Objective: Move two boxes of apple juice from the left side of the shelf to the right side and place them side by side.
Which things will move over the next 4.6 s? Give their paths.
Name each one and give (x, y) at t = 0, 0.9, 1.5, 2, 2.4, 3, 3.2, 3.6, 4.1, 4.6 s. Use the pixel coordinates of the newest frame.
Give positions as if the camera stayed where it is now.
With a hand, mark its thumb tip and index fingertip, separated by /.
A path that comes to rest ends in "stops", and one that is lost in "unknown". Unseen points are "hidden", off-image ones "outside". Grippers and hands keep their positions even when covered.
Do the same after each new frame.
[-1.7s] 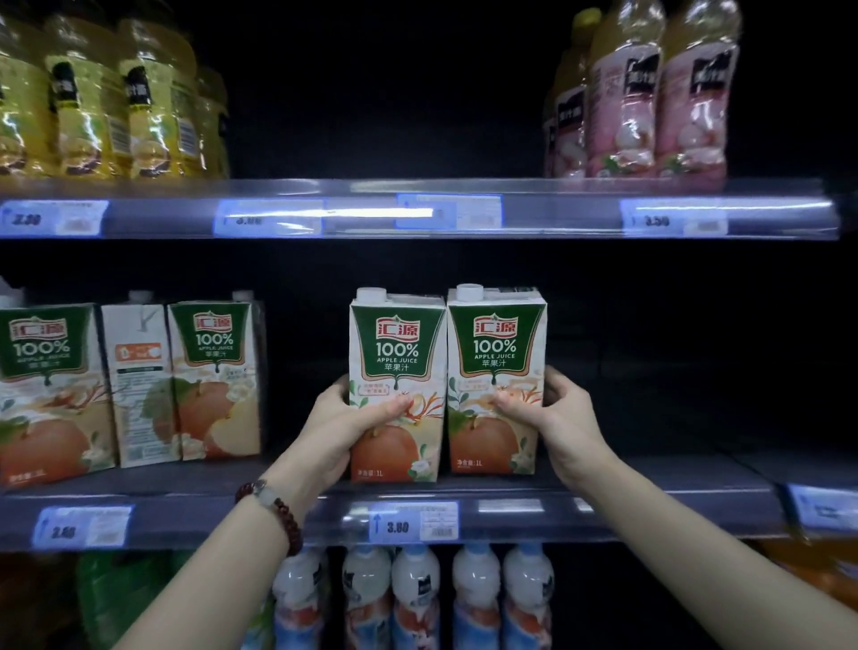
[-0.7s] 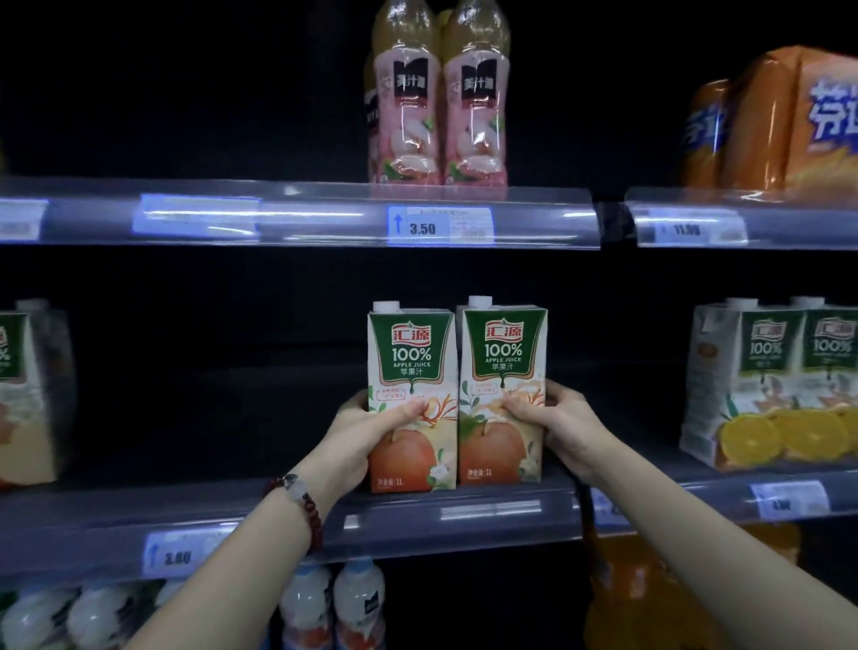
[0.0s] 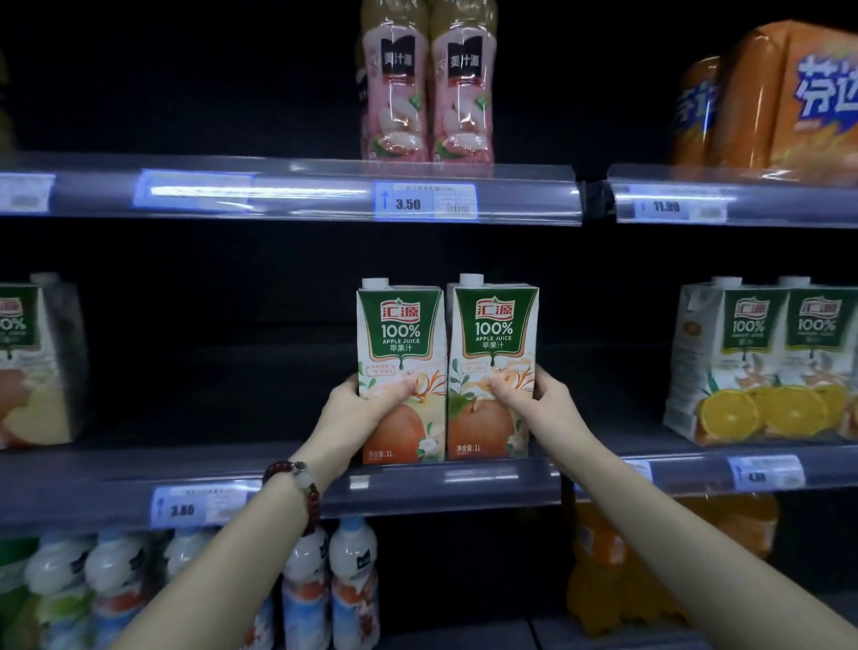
left hand: (417, 382)/(401, 378) (194, 543)/(197, 544) outside outside outside outside outside outside outside outside
right hand: (486, 379)/(493, 367) (356, 510)/(390, 501) outside outside outside outside outside outside outside outside

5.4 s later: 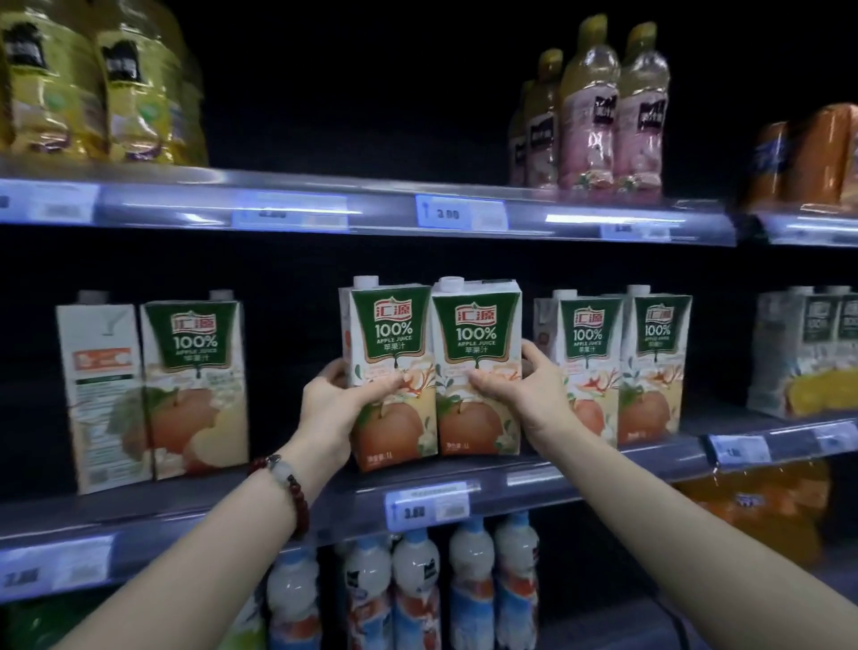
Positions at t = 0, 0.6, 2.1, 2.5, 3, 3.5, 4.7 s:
green and white apple juice carton: (390, 375) (407, 381) (421, 385) stops
green and white apple juice carton: (477, 370) (483, 376) (501, 380) stops
apple juice carton with sliced apple picture: (106, 397) (106, 397) (106, 397) (106, 397) (106, 397) (76, 394) (56, 406)
left hand: (404, 383)/(378, 361) (412, 389)/(398, 369) (414, 410)/(388, 388) (326, 447)/(337, 460) (110, 464)/(88, 507) (108, 429)/(89, 414) (92, 445)/(77, 412)
right hand: (464, 382)/(497, 348) (475, 366)/(493, 369) (516, 396)/(538, 403) (434, 441)/(457, 457) (240, 449)/(258, 463) (202, 414)/(265, 390) (203, 404)/(252, 384)

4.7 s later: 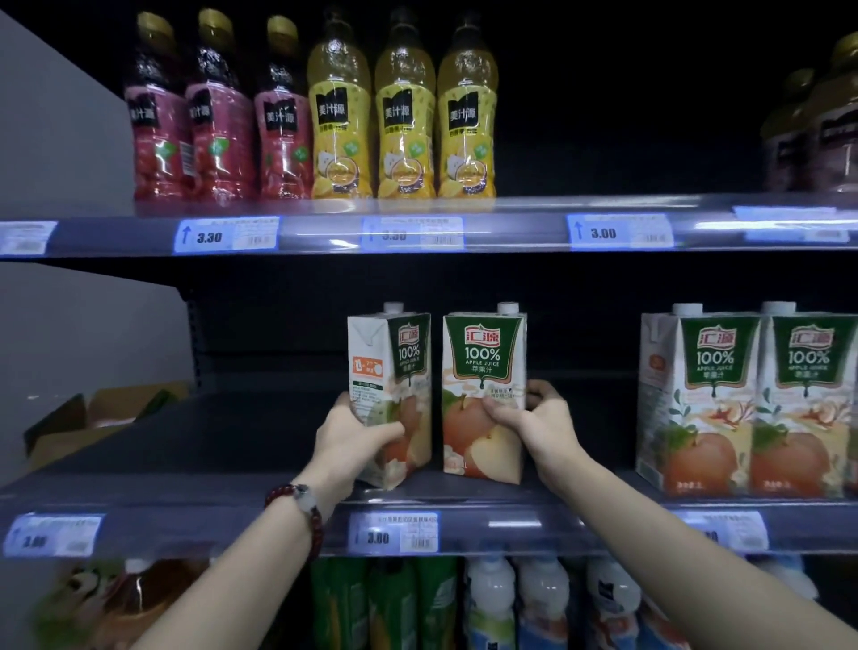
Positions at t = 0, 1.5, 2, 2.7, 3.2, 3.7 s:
apple juice carton with sliced apple picture: (390, 398) (495, 395) (493, 406) stops
apple juice carton with sliced apple picture: (484, 397) (580, 397) stops
left hand: (407, 433)/(383, 403) (477, 425)/(495, 414) (479, 440)/(491, 409) (496, 458)/(457, 404) (492, 453)/(464, 409) (474, 482)/(458, 483)
right hand: (480, 405)/(506, 388) (583, 396)/(589, 383) (584, 407)/(585, 398) (575, 430)/(599, 415) (583, 435)/(602, 405) (630, 479)/(632, 461)

